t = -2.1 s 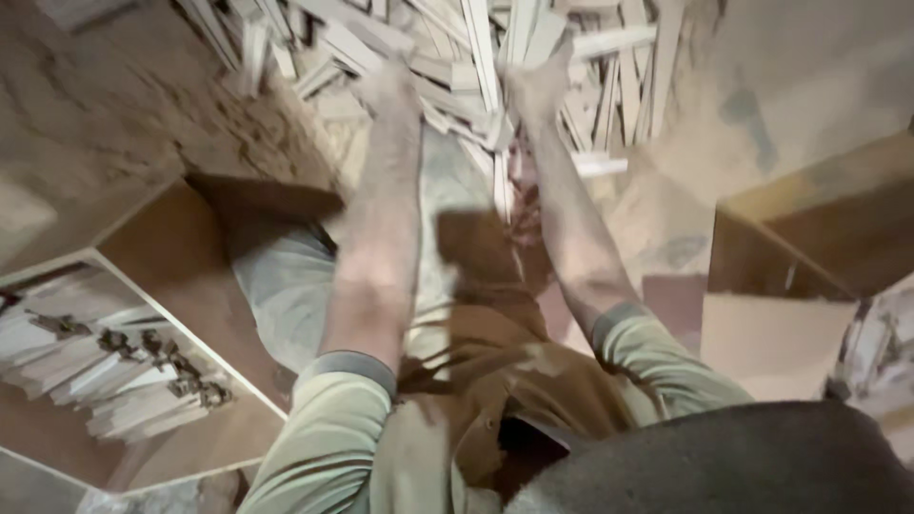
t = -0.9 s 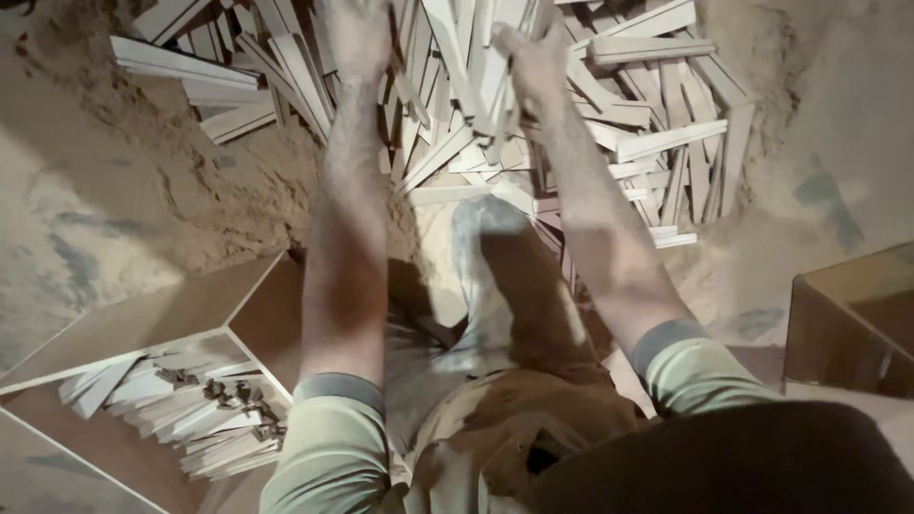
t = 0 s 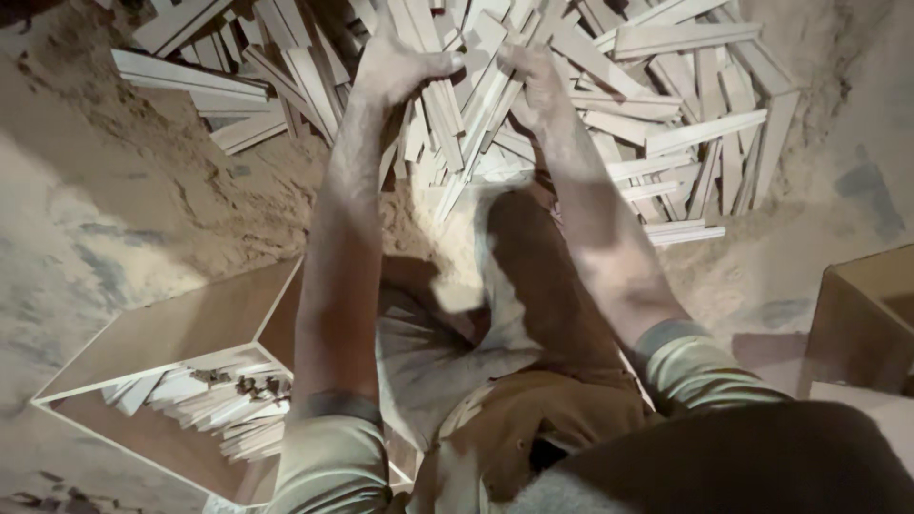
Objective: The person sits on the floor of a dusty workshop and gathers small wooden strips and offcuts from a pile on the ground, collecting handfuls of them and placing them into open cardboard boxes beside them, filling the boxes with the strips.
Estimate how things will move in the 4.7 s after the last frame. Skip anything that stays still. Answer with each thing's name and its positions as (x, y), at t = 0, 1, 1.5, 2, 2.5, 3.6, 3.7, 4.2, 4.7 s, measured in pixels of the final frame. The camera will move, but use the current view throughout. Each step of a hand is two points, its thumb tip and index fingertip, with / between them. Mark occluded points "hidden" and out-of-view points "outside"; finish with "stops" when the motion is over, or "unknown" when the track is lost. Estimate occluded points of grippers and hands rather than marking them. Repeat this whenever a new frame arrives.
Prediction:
bundle of wooden strips: (468, 83) (478, 228) (543, 261) (572, 373) (581, 352) (288, 402) (297, 391) (351, 340) (349, 345)
left hand: (463, 51)/outside (470, 275)/(461, 242) (537, 368)/(535, 329) (539, 409)/(535, 364) (554, 391)/(553, 338) (278, 411)/(282, 385) (270, 407)/(276, 385) (341, 342)/(328, 375) (333, 323)/(310, 325)
right hand: (493, 42)/(471, 19) (520, 236)/(500, 207) (590, 299)/(575, 246) (609, 368)/(583, 313) (607, 361)/(584, 321) (269, 426)/(268, 406) (265, 414)/(269, 396) (328, 329)/(278, 322) (343, 367)/(313, 359)

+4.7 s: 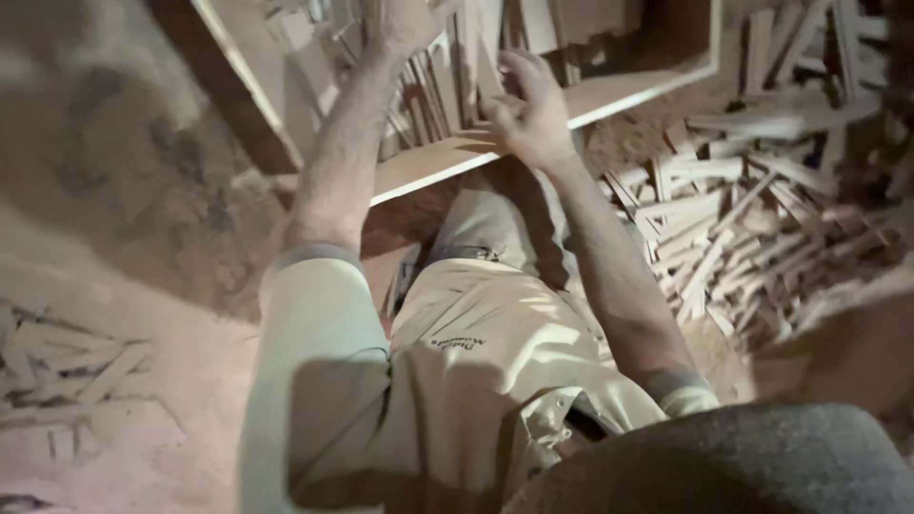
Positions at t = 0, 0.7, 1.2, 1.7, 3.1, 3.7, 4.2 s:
bundle of wooden strips: (457, 79) (450, 73) (439, 60) (431, 88) (514, 60) (508, 58) (522, 60)
left hand: (451, 38)/outside (443, 28)/(374, 7) outside (395, 26)/outside outside outside outside
right hand: (494, 101)/(504, 51) (475, 101)/(489, 55) outside (415, 21)/outside outside outside outside

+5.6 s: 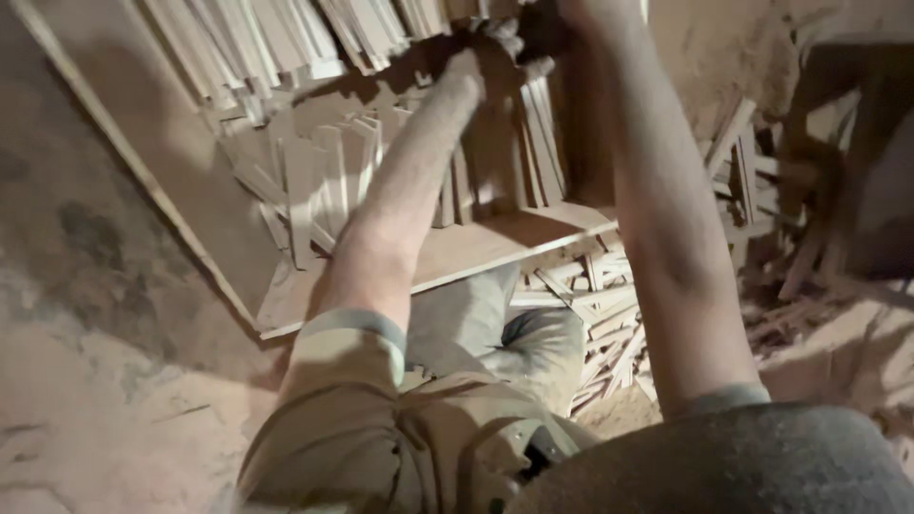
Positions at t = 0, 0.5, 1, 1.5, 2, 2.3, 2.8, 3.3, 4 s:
bundle of wooden strips: (486, 157) (466, 152) (472, 160) (466, 160) (429, 172) (419, 167) (407, 157) (404, 162) (420, 165)
left hand: (562, 63)/(534, 25) (483, 71)/(466, 59) (465, 101)/(424, 115) (465, 107)/(430, 94) (412, 101)/(406, 89) (405, 97)/(384, 83) (346, 117)/(312, 92) (315, 103)/(265, 81) (316, 140)/(242, 132)

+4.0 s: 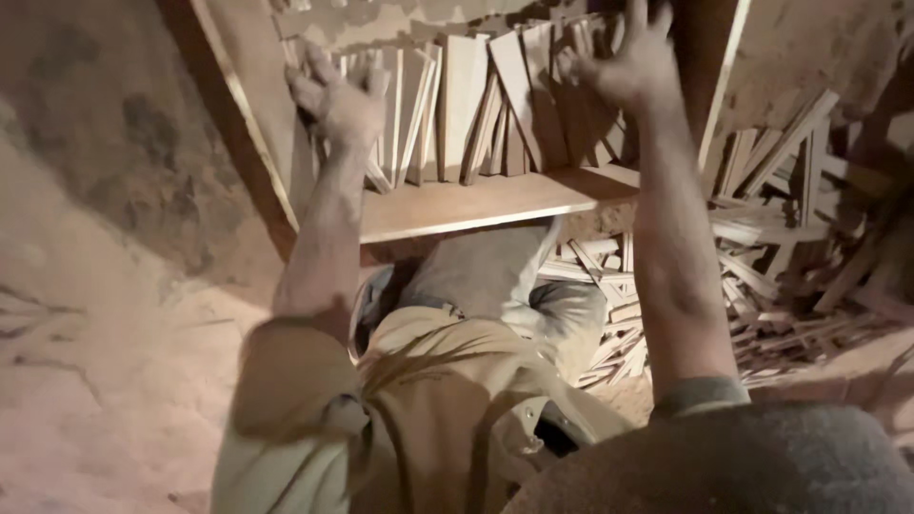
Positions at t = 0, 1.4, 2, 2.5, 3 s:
bundle of wooden strips: (471, 114) (446, 106) (446, 89) (469, 115) (469, 115)
left hand: (373, 69)/(303, 49) (381, 50)/(363, 7) outside (518, 219)/(524, 201) (563, 281)/(588, 235)
right hand: (561, 63)/(619, 2) (499, 170)/(521, 132) (580, 286)/(604, 275) (592, 308)/(599, 299) (588, 283)/(606, 257)

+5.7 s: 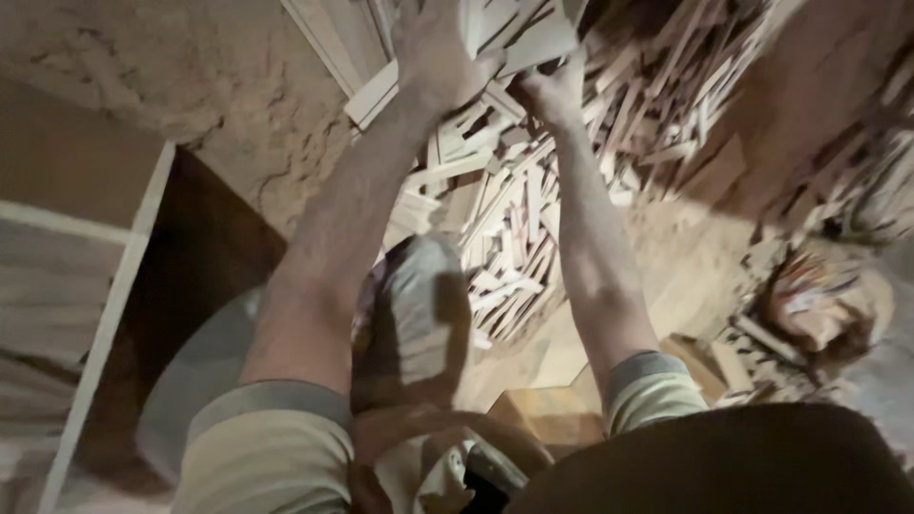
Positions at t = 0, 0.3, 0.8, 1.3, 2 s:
bundle of wooden strips: (507, 50) (471, 113) (436, 112) (430, 136) (431, 202)
right hand: (514, 53)/(527, 24) (471, 151)/(471, 120) (448, 123)/(466, 76) (443, 144)/(448, 105) (461, 187)/(450, 154)

